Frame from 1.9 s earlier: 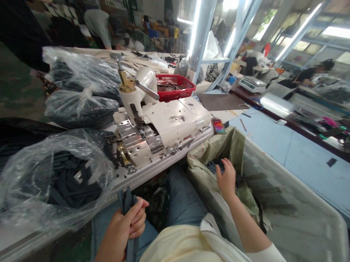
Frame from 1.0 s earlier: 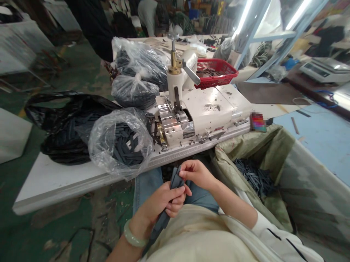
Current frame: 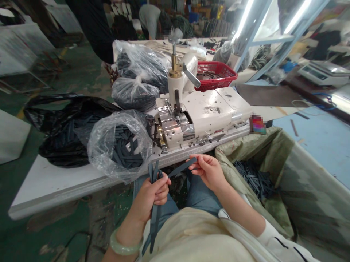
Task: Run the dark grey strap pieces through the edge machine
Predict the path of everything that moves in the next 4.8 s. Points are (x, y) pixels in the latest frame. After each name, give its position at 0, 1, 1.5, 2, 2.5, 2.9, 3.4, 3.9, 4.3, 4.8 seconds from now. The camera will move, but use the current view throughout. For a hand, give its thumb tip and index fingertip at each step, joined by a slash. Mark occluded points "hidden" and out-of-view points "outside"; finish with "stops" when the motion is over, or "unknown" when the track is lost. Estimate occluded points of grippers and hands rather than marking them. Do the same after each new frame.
bunch of dark grey straps: (156, 200) hidden hidden (149, 175) (139, 188) (134, 189) (131, 188) (133, 190) (156, 188) (145, 202)
dark grey strap piece: (182, 168) hidden hidden (161, 176) (174, 161) (181, 142) (179, 130) (221, 133) hidden hidden

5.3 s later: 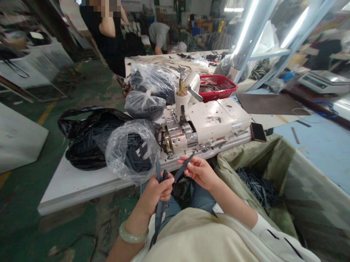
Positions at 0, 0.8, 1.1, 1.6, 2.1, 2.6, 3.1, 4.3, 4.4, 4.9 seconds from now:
bunch of dark grey straps: (161, 198) (160, 204) (162, 202) (164, 179) (162, 183) (158, 189) (155, 189) (158, 184) (157, 182) (155, 185)
dark grey strap piece: (183, 168) (184, 171) (184, 169) (182, 168) (181, 162) (181, 154) (180, 155) (183, 136) (183, 135) (212, 133)
left hand: (175, 178)/(170, 179) (176, 184)/(178, 185) (177, 182)/(175, 185) (176, 179)/(174, 181) (174, 145)/(177, 144) (177, 171)/(171, 171) (174, 171)/(171, 171) (175, 163)/(173, 170) (172, 163)/(171, 170) (170, 164)/(169, 170)
right hand: (187, 165)/(182, 158) (183, 164)/(187, 171) (183, 165)/(186, 170) (181, 163)/(180, 166) unknown

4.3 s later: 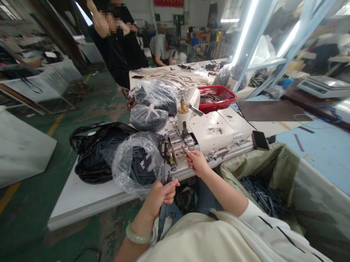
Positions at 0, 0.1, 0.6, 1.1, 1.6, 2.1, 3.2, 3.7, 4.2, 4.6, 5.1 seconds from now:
bunch of dark grey straps: (164, 200) (162, 199) (161, 201) (184, 197) (164, 211) (166, 205) (163, 201) (154, 205) (158, 203) (169, 200) (177, 200)
dark grey strap piece: (186, 150) (186, 148) (214, 146) hidden hidden hidden hidden hidden hidden hidden hidden
dark grey strap piece: hidden hidden hidden (186, 177) (189, 172) (191, 173) (182, 169) (186, 149) (228, 151) (228, 166) hidden
left hand: (179, 179)/(178, 185) (177, 179)/(176, 185) (175, 180)/(174, 185) (199, 186)/(195, 191) (182, 185)/(184, 191) (182, 180)/(178, 186) (175, 175)/(174, 181) (164, 174)/(165, 181) (169, 173)/(169, 180) (180, 173)/(180, 179) (177, 164)/(192, 182)
right hand: (185, 150)/(187, 157) (186, 148)/(188, 155) (216, 144)/(214, 150) (208, 180)/(203, 178) (199, 159)/(195, 162) (197, 169)/(194, 168) (185, 171)/(185, 176) (185, 145)/(187, 151) (225, 151)/(221, 155) (229, 170)/(226, 162) (224, 175)/(220, 172)

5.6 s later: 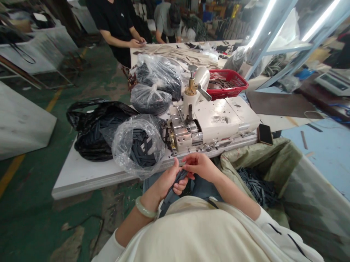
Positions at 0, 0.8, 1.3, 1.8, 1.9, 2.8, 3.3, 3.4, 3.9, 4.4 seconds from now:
bunch of dark grey straps: (172, 191) (165, 189) (166, 189) (169, 192) (167, 192) (170, 189) (161, 190) (161, 190) (169, 185) (179, 191)
dark grey strap piece: (180, 175) (192, 161) (192, 161) (192, 160) (191, 161) (190, 145) (190, 136) (193, 136) (252, 155) hidden
left hand: (179, 158)/(191, 178) (183, 169)/(180, 173) (184, 170)/(180, 174) (186, 170)/(187, 177) (185, 170)/(188, 176) (186, 167)/(184, 173) (175, 166)/(175, 171) (175, 165)/(175, 171) (178, 157)/(184, 169) (184, 156)/(193, 176)
right hand: (184, 166)/(183, 164) (204, 149)/(202, 147) (195, 159)/(192, 157) (192, 156)/(190, 158) (192, 154)/(189, 157) (188, 144)/(186, 150) (190, 133)/(189, 140) (193, 131)/(192, 138) (252, 154)/(244, 153) (187, 171)/(191, 173)

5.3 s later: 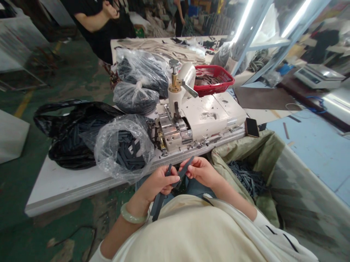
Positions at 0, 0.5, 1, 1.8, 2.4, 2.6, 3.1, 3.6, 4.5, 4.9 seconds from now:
bunch of dark grey straps: (161, 193) (159, 196) (158, 192) (155, 189) (158, 196) (153, 201) (155, 201) (154, 200) (150, 197) (151, 192)
dark grey strap piece: (184, 170) (183, 168) (179, 137) (243, 151) hidden hidden hidden hidden hidden hidden
dark grey strap piece: hidden hidden hidden hidden (168, 179) (178, 167) (181, 166) (179, 162) (175, 151) (172, 155)
left hand: (181, 177)/(174, 177) (180, 175)/(180, 183) (175, 166)/(175, 175) (159, 157)/(172, 174) (165, 160)/(180, 181) (166, 165)/(176, 181) (174, 174)/(170, 181) (173, 173)/(175, 179) (169, 168)/(170, 174) (171, 165)/(169, 168)
right hand: (189, 167)/(183, 163) (187, 163)/(184, 163) (177, 139)/(177, 146) (249, 149)/(239, 147) (174, 162)/(176, 166) (185, 150)/(187, 155) (189, 152)/(186, 152) (177, 158)/(173, 162) (175, 147)/(170, 151) (171, 151)/(167, 155)

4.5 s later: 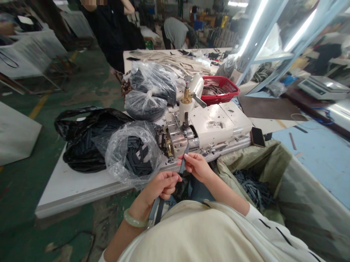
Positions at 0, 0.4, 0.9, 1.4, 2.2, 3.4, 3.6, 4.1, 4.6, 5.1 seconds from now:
bunch of dark grey straps: (160, 204) (161, 200) (162, 201) (161, 201) (162, 201) (159, 203) (160, 202) (172, 180) (155, 208) (158, 206)
dark grey strap piece: (184, 159) (182, 163) (182, 164) (183, 163) (183, 160) (193, 143) (231, 150) hidden hidden hidden
dark grey strap piece: hidden hidden hidden hidden hidden hidden hidden (180, 197) (186, 170) (184, 171)
left hand: (178, 176)/(179, 181) (180, 173)/(177, 176) (180, 176)/(180, 179) (179, 176)/(181, 180) (181, 177)/(183, 181) (178, 177)/(182, 180) (175, 170)/(182, 178) (166, 151)/(181, 158) (172, 178)/(175, 185) (173, 176)/(174, 184)
right hand: (185, 155)/(179, 158) (180, 158)/(176, 163) (181, 161)/(180, 166) (182, 160)/(181, 166) (183, 160)/(187, 164) (193, 138)/(195, 144) (237, 145)/(232, 149) (175, 192)/(171, 201) (186, 165)/(180, 166) (185, 168)/(181, 169)

